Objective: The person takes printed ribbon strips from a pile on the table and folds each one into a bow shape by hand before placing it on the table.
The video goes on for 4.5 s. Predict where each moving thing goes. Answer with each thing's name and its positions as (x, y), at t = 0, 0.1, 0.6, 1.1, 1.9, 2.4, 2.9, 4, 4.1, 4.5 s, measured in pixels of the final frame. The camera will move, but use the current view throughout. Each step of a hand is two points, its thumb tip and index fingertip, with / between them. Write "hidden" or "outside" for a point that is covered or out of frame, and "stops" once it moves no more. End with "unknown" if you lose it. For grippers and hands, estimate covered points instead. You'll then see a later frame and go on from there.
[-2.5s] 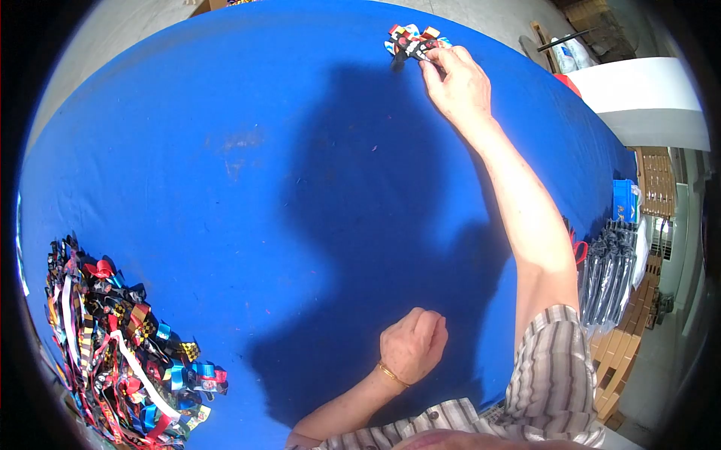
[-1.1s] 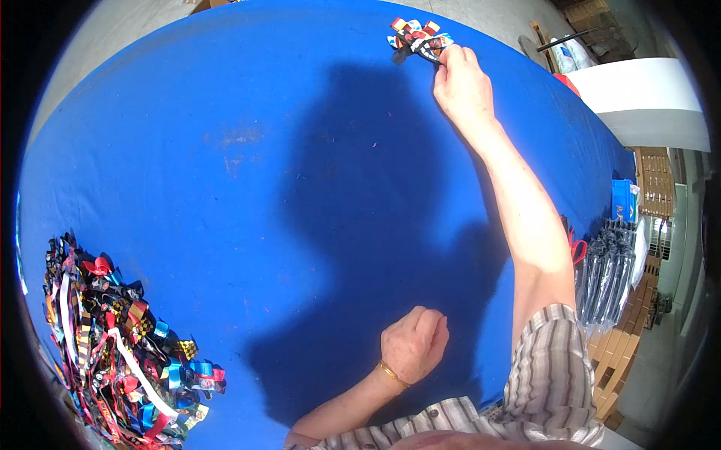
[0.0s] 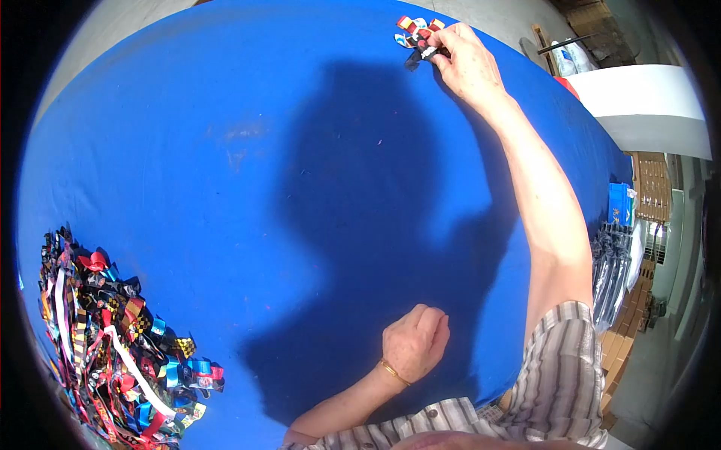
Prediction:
black and white printed ribbon bow: (429, 51) (432, 47) (425, 41) (429, 43) (420, 38) stops
white ribbon with colorful print: (134, 371) (134, 371) (134, 371) (134, 371) (134, 371) (134, 371) (134, 371) (134, 371) (134, 371) (160, 372)
left hand: (443, 319)/(440, 319) (443, 319)/(440, 318) (443, 319)/(441, 319) (443, 319)/(440, 319) (437, 320)/(431, 323) (434, 317)/(429, 320) (374, 388)/(363, 383) (183, 404)/(172, 401) (183, 404)/(178, 400) (180, 407)/(171, 402)
right hand: (435, 53)/(434, 41) (437, 50)/(438, 37) (428, 47)/(428, 32) (444, 58)/(445, 38) (399, 374)/(401, 351) (401, 392)/(404, 378) (411, 382)/(411, 382) (416, 380)/(411, 371) (417, 378)/(413, 371) (422, 375)/(416, 367)

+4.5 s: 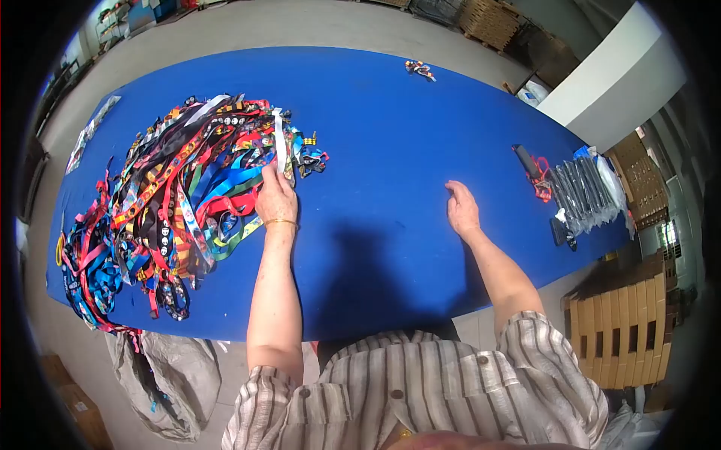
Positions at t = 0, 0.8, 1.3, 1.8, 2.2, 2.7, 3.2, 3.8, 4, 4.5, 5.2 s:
white ribbon with colorful print: (281, 152) (367, 206) (377, 209) (374, 202) (288, 203) (282, 215) stops
red printed ribbon: (223, 206) (223, 206) (223, 206) (223, 206) (223, 206) (223, 206) (228, 207) (381, 211) (390, 211) (432, 187) (440, 195)
left hand: (280, 173)/(274, 168) (391, 203)/(395, 195) (417, 207)/(418, 200) (399, 202)/(397, 197) (293, 203)/(289, 202) (298, 181)/(282, 190) (275, 177)/(267, 177) (432, 203)/(434, 199) (436, 203)/(437, 197) (402, 191)/(400, 185) (445, 188)/(442, 188)
right hand: (456, 198)/(450, 187) (454, 195)/(452, 184) (426, 204)/(419, 188) (422, 204)/(423, 198) (424, 201)/(421, 194) (424, 200)/(420, 194) (425, 201)/(422, 196) (439, 210)/(439, 186) (441, 207)/(439, 193) (472, 183)/(467, 187) (455, 203)/(448, 194)

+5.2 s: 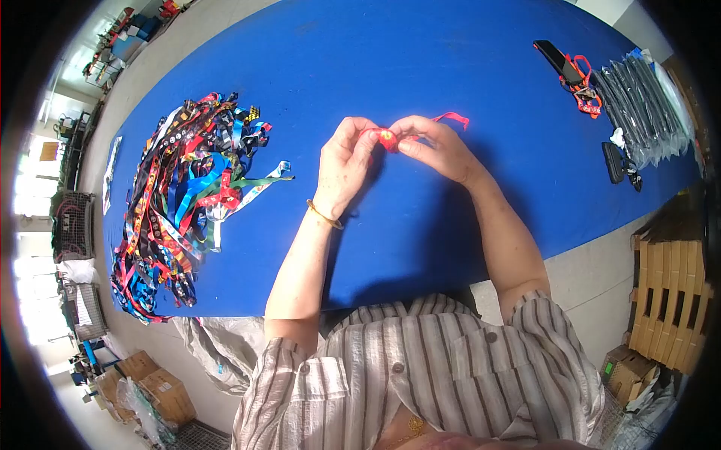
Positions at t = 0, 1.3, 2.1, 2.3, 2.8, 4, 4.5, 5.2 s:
red printed ribbon: (386, 138) (401, 121) (390, 154) (386, 153) (390, 143) (376, 140) (380, 146) (378, 150)
left hand: (375, 131)/(377, 131) (381, 145)/(389, 137) (381, 149)/(388, 147) (366, 141)/(373, 139) (365, 136)/(371, 136) (350, 130)/(359, 127) (338, 129)/(348, 130) (349, 133)/(358, 138)
right hand: (400, 147)/(392, 136) (412, 141)/(390, 111) (396, 171)/(378, 142) (393, 164)/(378, 131) (399, 138)/(393, 127) (395, 142)/(389, 135) (400, 144)/(395, 153) (400, 148)/(397, 147)

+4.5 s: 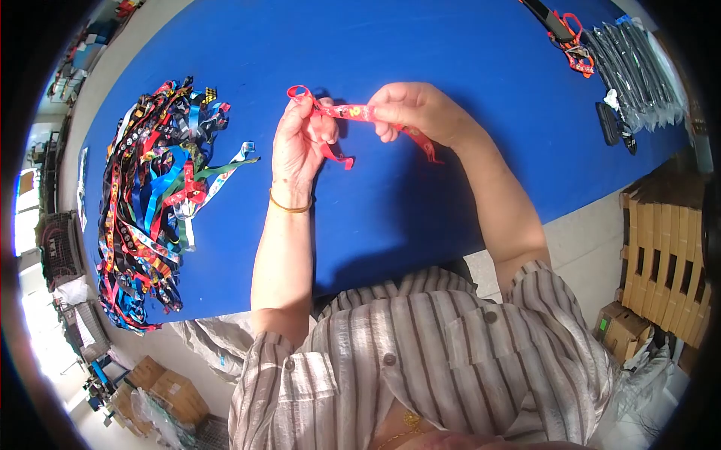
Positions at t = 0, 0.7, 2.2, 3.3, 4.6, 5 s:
left hand: (300, 98)/(312, 99) (313, 102)/(324, 106) (353, 108)/(361, 105) (334, 102)/(348, 93) (316, 105)/(329, 94) (324, 106)/(335, 98)
right hand: (375, 109)/(370, 118) (376, 112)/(372, 112) (374, 101)/(366, 103) (381, 83)/(372, 88) (382, 79)/(371, 83) (372, 86)/(365, 95)

